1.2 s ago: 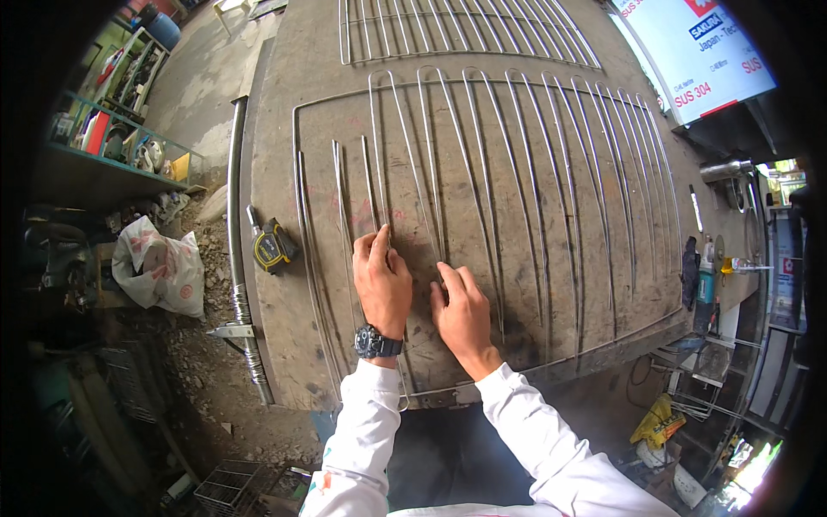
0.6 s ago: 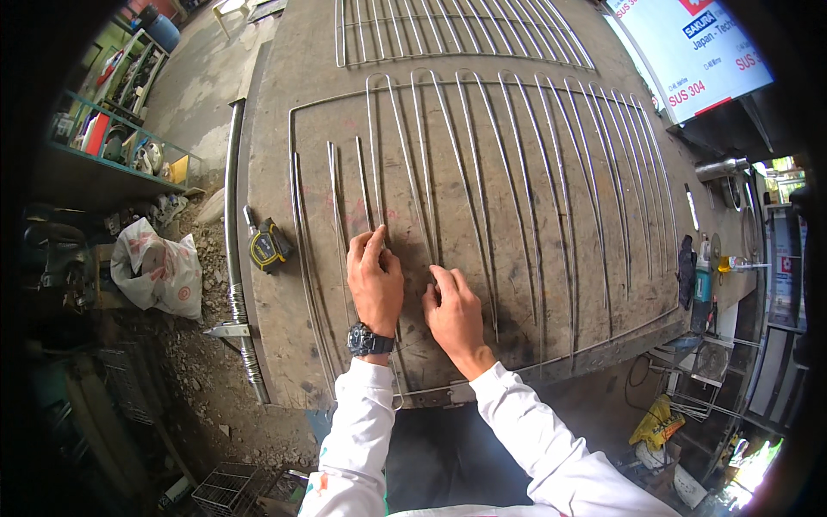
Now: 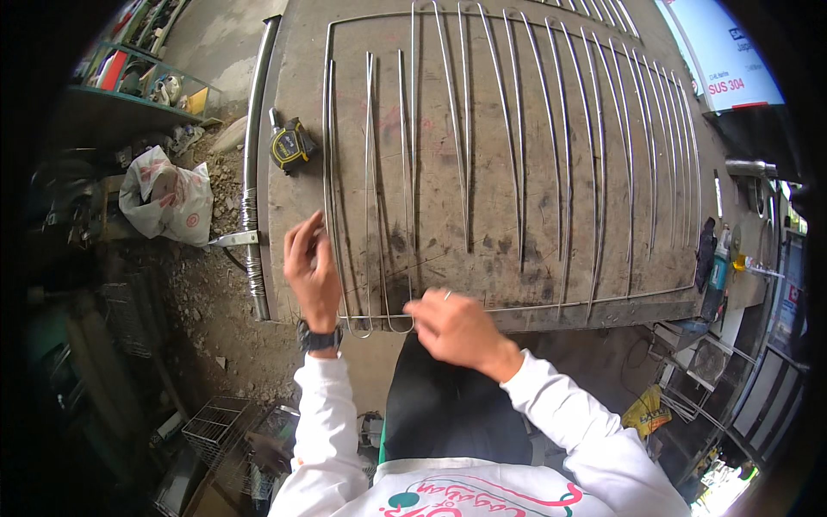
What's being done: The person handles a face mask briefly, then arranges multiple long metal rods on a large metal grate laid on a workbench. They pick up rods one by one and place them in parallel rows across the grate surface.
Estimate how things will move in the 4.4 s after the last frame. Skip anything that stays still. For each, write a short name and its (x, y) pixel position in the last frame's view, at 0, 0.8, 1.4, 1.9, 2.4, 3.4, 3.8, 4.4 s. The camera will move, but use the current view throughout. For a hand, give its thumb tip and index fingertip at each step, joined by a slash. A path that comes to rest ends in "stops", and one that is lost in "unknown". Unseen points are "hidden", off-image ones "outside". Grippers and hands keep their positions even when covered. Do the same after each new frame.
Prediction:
U-shaped steel rod: (393, 207) (403, 155) (417, 90) (370, 92) (382, 91) (380, 85) (392, 141) hidden
U-shaped steel rod: (351, 209) (387, 283) hidden hidden hidden hidden hidden hidden
left hand: (323, 234)/(319, 212) (474, 292)/(415, 215) (380, 253)/(400, 243) (370, 160)/(368, 148) (376, 160)/(368, 146) (372, 162)/(365, 144) (403, 333)/(396, 337) (413, 308)/(405, 300)

